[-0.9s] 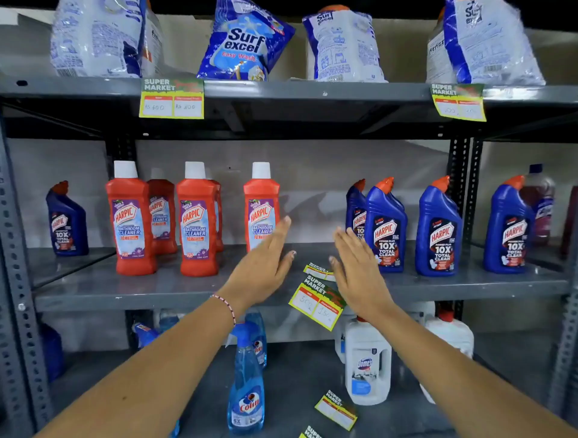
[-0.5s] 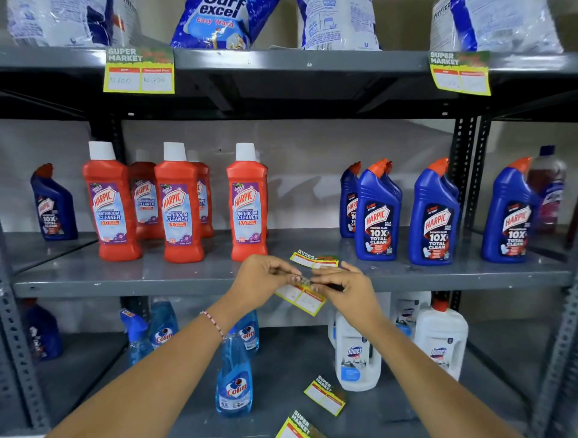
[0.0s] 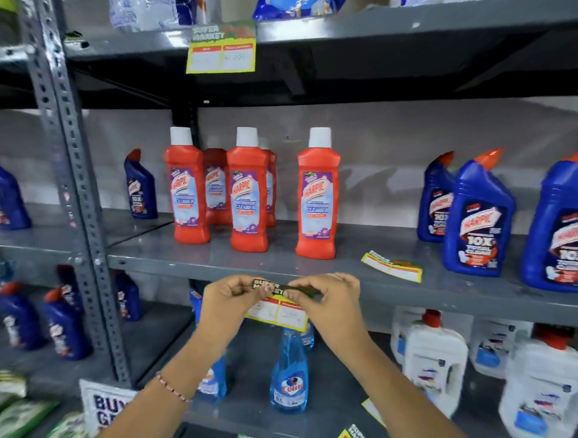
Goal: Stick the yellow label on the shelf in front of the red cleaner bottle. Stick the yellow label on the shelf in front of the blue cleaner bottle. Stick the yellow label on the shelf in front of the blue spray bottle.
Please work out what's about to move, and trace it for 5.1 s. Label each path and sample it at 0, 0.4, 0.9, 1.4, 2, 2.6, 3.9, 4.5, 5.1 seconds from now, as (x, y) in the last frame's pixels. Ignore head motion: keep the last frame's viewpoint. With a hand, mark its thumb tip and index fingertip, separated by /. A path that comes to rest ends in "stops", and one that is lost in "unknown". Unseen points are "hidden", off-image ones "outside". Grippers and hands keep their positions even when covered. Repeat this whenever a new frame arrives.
yellow price label: (278, 307) (230, 286) stops
yellow price label: (392, 266) (392, 266) (392, 266) (386, 264) (555, 318) outside hidden hidden hidden
yellow price label: (351, 433) hidden hidden hidden hidden hidden outside outside outside
left hand: (269, 290)/(269, 289) (219, 270)/(198, 281) (210, 262)/(218, 256) (366, 252)/(357, 241) (540, 298)/(530, 295) (576, 312)/(543, 306) outside (212, 423)/(204, 425) (272, 427)/(277, 423)
right hand: (287, 289)/(290, 283) (226, 271)/(232, 268) (277, 269)/(269, 252) (398, 263)/(391, 258) (565, 302)/(569, 289) outside outside (243, 428)/(245, 429) (378, 418)/(402, 418)

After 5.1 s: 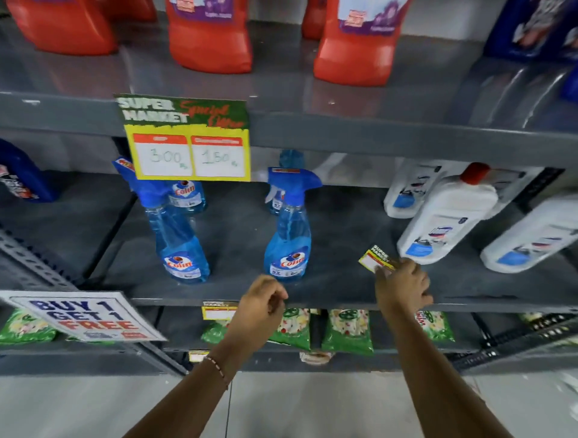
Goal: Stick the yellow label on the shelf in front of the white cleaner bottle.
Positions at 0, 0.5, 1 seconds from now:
yellow price label: (378, 261) (426, 304) (482, 323)
left hand: (277, 301)/(284, 299) (415, 291)/(415, 279) (486, 315)/(480, 322)
right hand: (380, 272)/(402, 269) (437, 306)/(443, 294) (496, 317)/(498, 313)

